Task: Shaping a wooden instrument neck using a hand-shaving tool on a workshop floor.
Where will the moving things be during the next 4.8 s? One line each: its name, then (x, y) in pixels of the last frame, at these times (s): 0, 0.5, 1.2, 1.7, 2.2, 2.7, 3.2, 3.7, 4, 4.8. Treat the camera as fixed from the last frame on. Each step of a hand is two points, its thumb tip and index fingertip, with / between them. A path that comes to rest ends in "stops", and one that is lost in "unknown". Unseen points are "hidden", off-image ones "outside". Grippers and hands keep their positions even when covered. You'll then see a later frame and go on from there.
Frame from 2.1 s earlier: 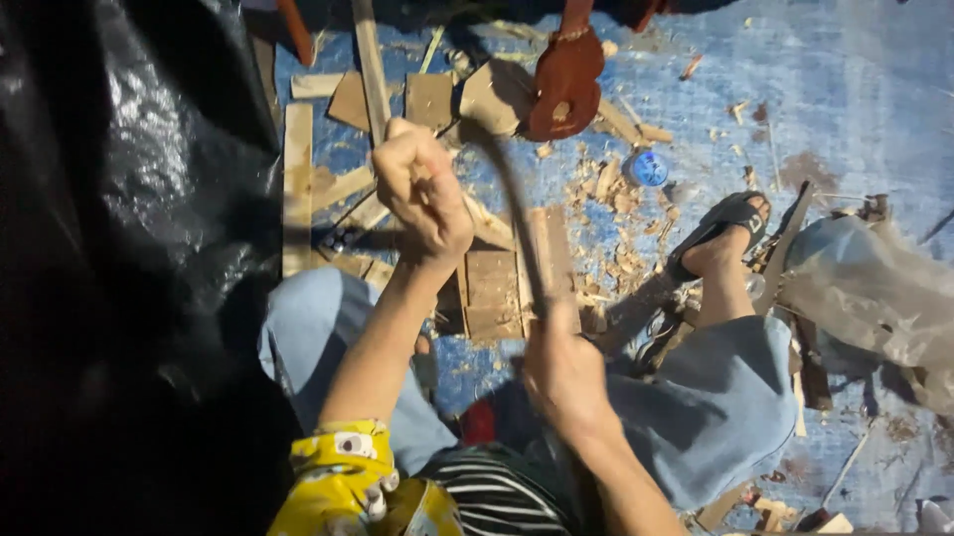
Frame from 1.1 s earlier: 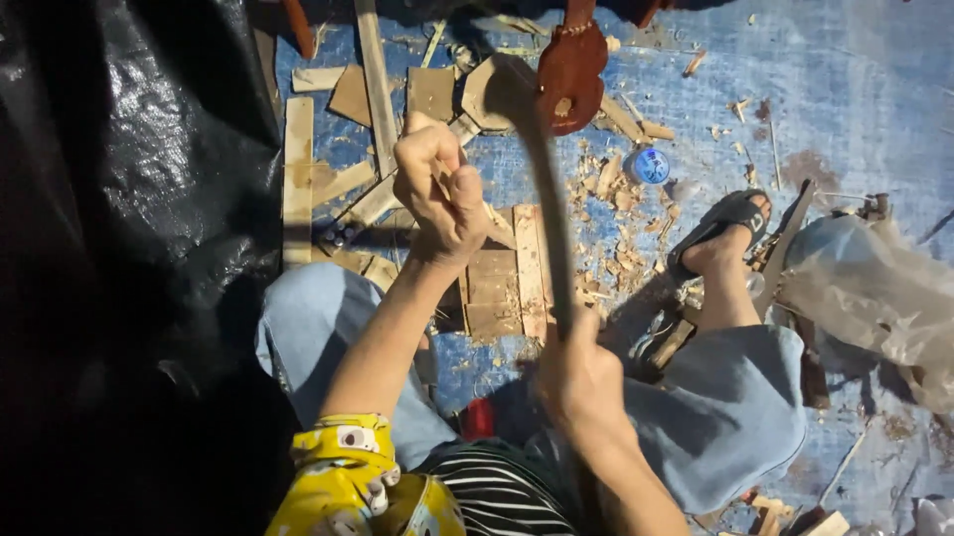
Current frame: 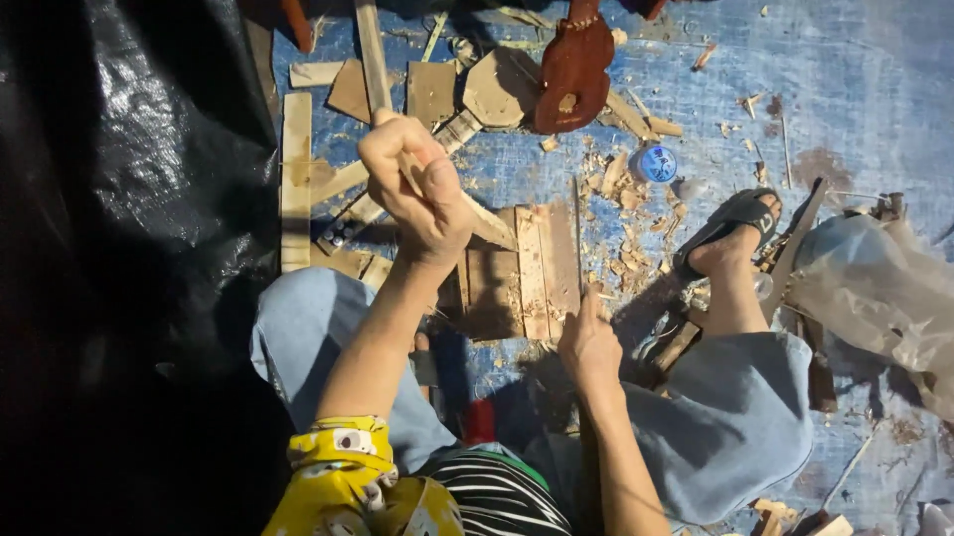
tapered pale wooden plank: (432, 185) (433, 185) (440, 188) (431, 185) (434, 194) (449, 192) (439, 191) (446, 198) (455, 177) (448, 217)
long-handled hooked knife: (581, 277) (566, 300) (518, 291) (521, 290) (534, 305) (530, 307) (516, 284) (523, 293) (526, 280) (539, 295)
left hand: (442, 162)/(432, 152) (442, 148)/(437, 144) (459, 147)/(456, 151) (446, 152)/(446, 157) (446, 162)/(448, 165) (460, 148)/(461, 166) (460, 158)/(462, 160) (466, 156)/(464, 157) (471, 151)/(467, 157) (464, 175)/(459, 171)
right hand: (570, 319)/(586, 292) (559, 344)/(570, 335) (516, 322)/(524, 312) (522, 317)/(528, 313) (523, 337)/(534, 315) (524, 337)/(540, 329) (517, 304)/(524, 300) (516, 320)/(524, 313) (514, 316)/(523, 308) (534, 317)/(543, 301)

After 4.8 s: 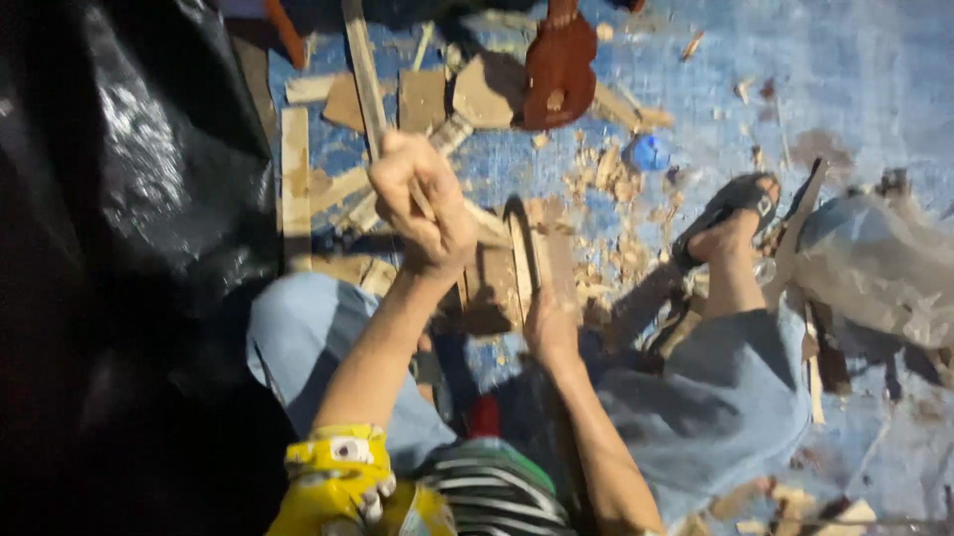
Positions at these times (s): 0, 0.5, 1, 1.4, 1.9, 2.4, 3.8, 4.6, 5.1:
tapered pale wooden plank: (432, 208) (401, 174) (413, 189) (415, 205) (479, 164) (465, 152) (426, 209) (409, 236) (417, 228)
long-handled hooked knife: (535, 286) (612, 296) (599, 328) (590, 328) (590, 328) (590, 328) (602, 291) (489, 303) (492, 314)
left hand: (445, 166)/(441, 163) (370, 129)/(293, 92) (347, 159)/(385, 108) (296, 153)/(338, 92) (504, 182)/(464, 111) (490, 175)/(466, 138) (398, 160)/(317, 110) (342, 196)/(354, 215) (350, 199)/(362, 219)
right hand: (537, 310)/(545, 294) (601, 314)/(619, 280) (592, 283)/(627, 252) (536, 285)/(556, 268) (550, 258)/(543, 296) (511, 306)/(504, 269) (583, 296)/(581, 319) (483, 320)/(497, 332) (490, 339)/(502, 347)

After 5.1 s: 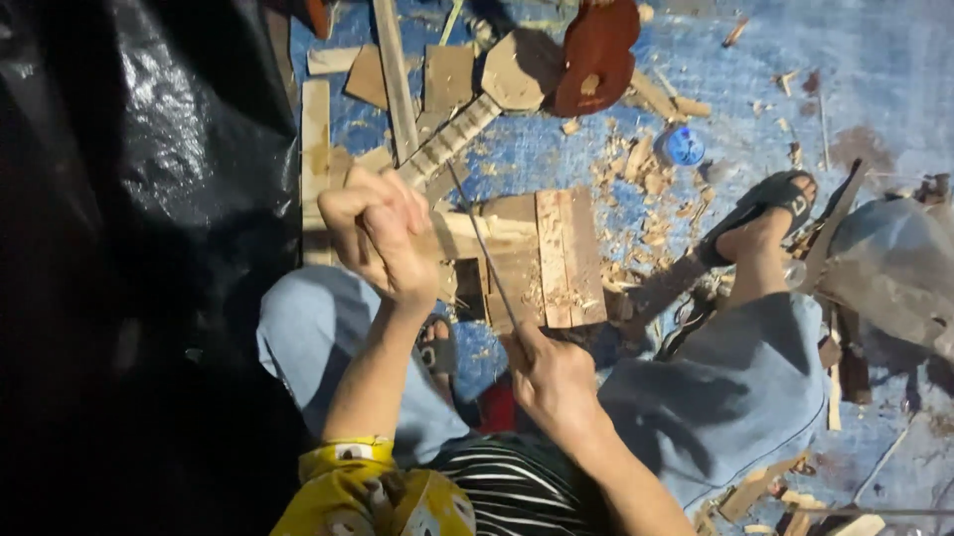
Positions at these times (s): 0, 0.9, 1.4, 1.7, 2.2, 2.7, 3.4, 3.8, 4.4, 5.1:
long-handled hooked knife: (514, 322) (530, 302) (518, 301) (520, 300) (539, 299) (540, 288) (533, 285) (530, 290) (530, 308) (522, 303)
left hand: (378, 204)/(388, 223) (379, 216)/(387, 231) (380, 219)/(387, 233) (391, 219)/(401, 233) (393, 215)/(397, 227) (393, 204)/(399, 228) (400, 196)/(406, 214) (389, 198)/(400, 222) (385, 197)/(390, 221) (405, 202)/(405, 223)
right hand: (505, 341)/(517, 349) (513, 325)/(522, 334) (511, 321)/(519, 324) (507, 333)/(517, 325) (526, 311)/(534, 316) (529, 313)/(534, 322) (521, 308)/(529, 319) (507, 301)/(519, 325) (502, 322)/(526, 343) (507, 311)/(521, 331)

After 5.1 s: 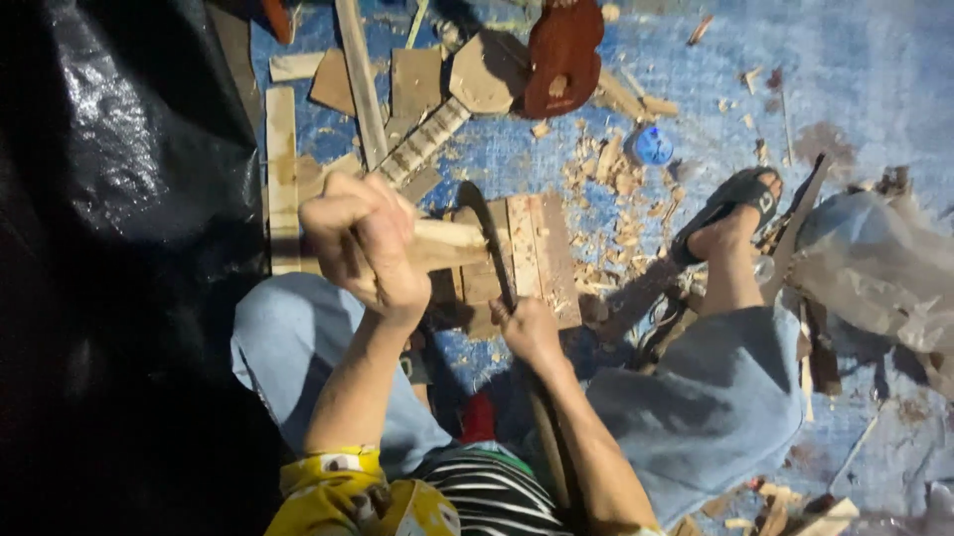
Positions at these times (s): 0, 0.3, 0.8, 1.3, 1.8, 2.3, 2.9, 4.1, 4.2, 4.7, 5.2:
tapered pale wooden plank: (422, 243) (435, 234) (426, 235) (424, 233) (443, 241) (444, 241) (433, 248) (439, 184) (442, 186) (449, 194) (452, 197)
long-handled hooked knife: (508, 296) (528, 297) (511, 295) (510, 298) (529, 300) (523, 316) (528, 298) (591, 309) (598, 317) stops
left hand: (383, 195)/(383, 217) (387, 194)/(392, 217) (378, 218)/(396, 206) (377, 200)/(379, 215) (397, 201)/(395, 231) (400, 194)/(406, 220) (394, 209)/(393, 219) (448, 157)/(421, 109) (457, 163)/(434, 117) (463, 172)/(446, 134) (460, 167)/(441, 133)
right hand: (494, 300)/(508, 320) (502, 314)/(519, 337) (490, 300)/(506, 321) (498, 312)/(517, 328) (515, 315)/(528, 327) (508, 327)/(517, 341) (524, 311)/(534, 322) (569, 282)/(600, 258) (554, 258)/(573, 237) (509, 213)/(508, 232) (511, 208)/(506, 228)

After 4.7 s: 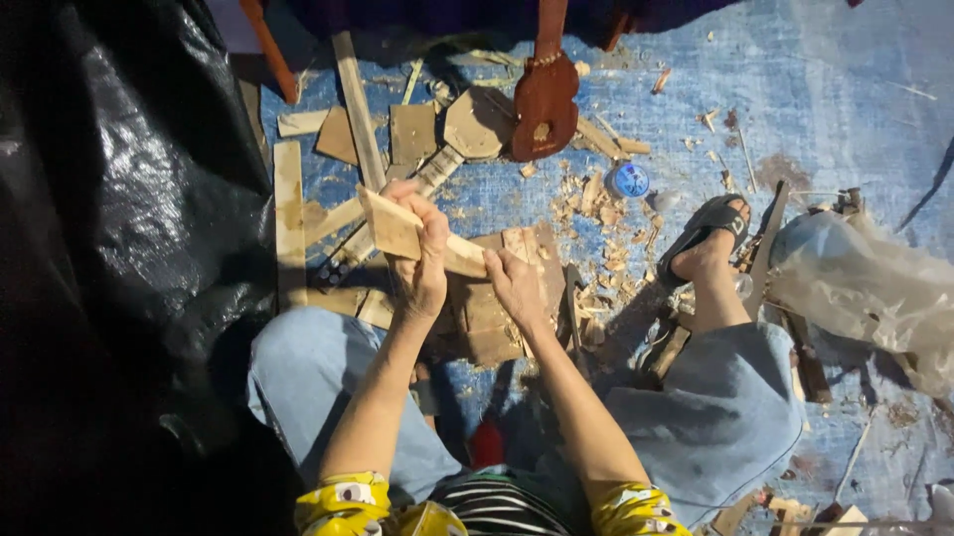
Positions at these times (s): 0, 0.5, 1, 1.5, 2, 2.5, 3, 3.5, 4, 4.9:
tapered pale wooden plank: (428, 241) (431, 243) (437, 246) (443, 250) (433, 254) (415, 253) (396, 227) (323, 229) (328, 281) (397, 196)
long-handled hooked knife: (575, 331) (575, 331) (575, 331) (575, 331) (575, 331) (575, 331) (570, 345) (583, 327) (472, 323) (506, 295)
left hand: (438, 219)/(420, 187) (434, 214)/(415, 186) (413, 214)/(395, 188) (437, 221)/(416, 188) (440, 226)/(413, 195) (427, 226)/(404, 192) (349, 251)/(354, 156) (329, 215)/(354, 209) (312, 258)/(345, 258) (412, 167)/(390, 144)
right hand: (486, 254)/(487, 272) (487, 250)/(485, 269) (597, 259)/(593, 276) (483, 290)/(489, 252) (484, 266)/(485, 274) (486, 263)/(488, 268) (558, 329)/(592, 297) (566, 318)/(565, 330) (479, 354)/(486, 347) (491, 297)/(499, 313)

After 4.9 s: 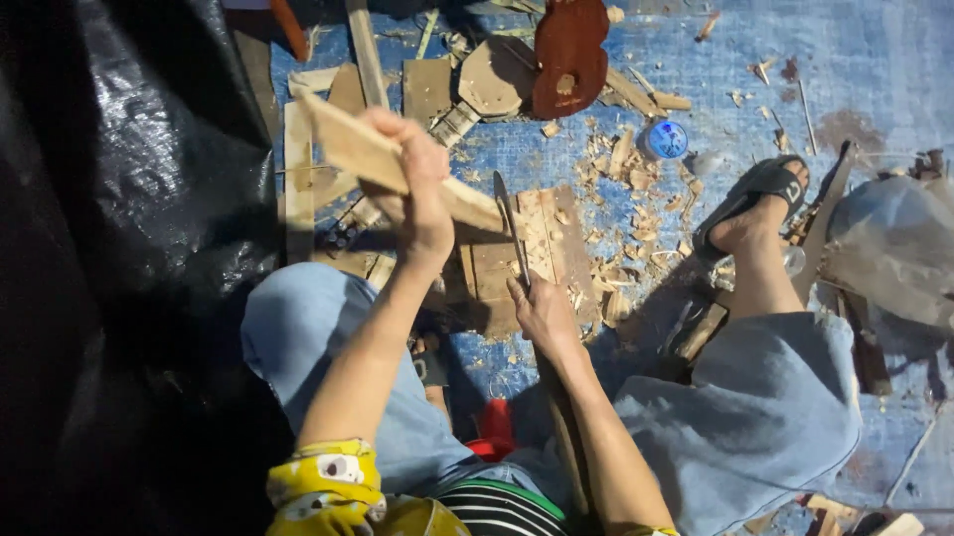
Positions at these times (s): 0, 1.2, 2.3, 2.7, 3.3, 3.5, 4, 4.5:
tapered pale wooden plank: (408, 173) (386, 168) (378, 175) (376, 173) (377, 165) (383, 160) (386, 159) (385, 178)
long-handled hooked knife: (526, 280) (502, 272) (516, 273) (518, 274) (501, 272) (498, 268) (497, 268) (500, 277)
left hand: (423, 142)/(402, 117) (367, 127)/(363, 116) (373, 143)/(367, 136) (371, 140)/(368, 136) (367, 131)/(368, 134) (376, 127)/(374, 127) (382, 137)/(376, 133) (385, 141)/(382, 139)
right hand: (511, 280)/(520, 298) (500, 294)/(502, 305) (508, 294)/(509, 298) (514, 299)/(512, 307) (492, 292)/(491, 298) (493, 287)/(490, 289) (498, 297)/(495, 301) (506, 301)/(505, 301)

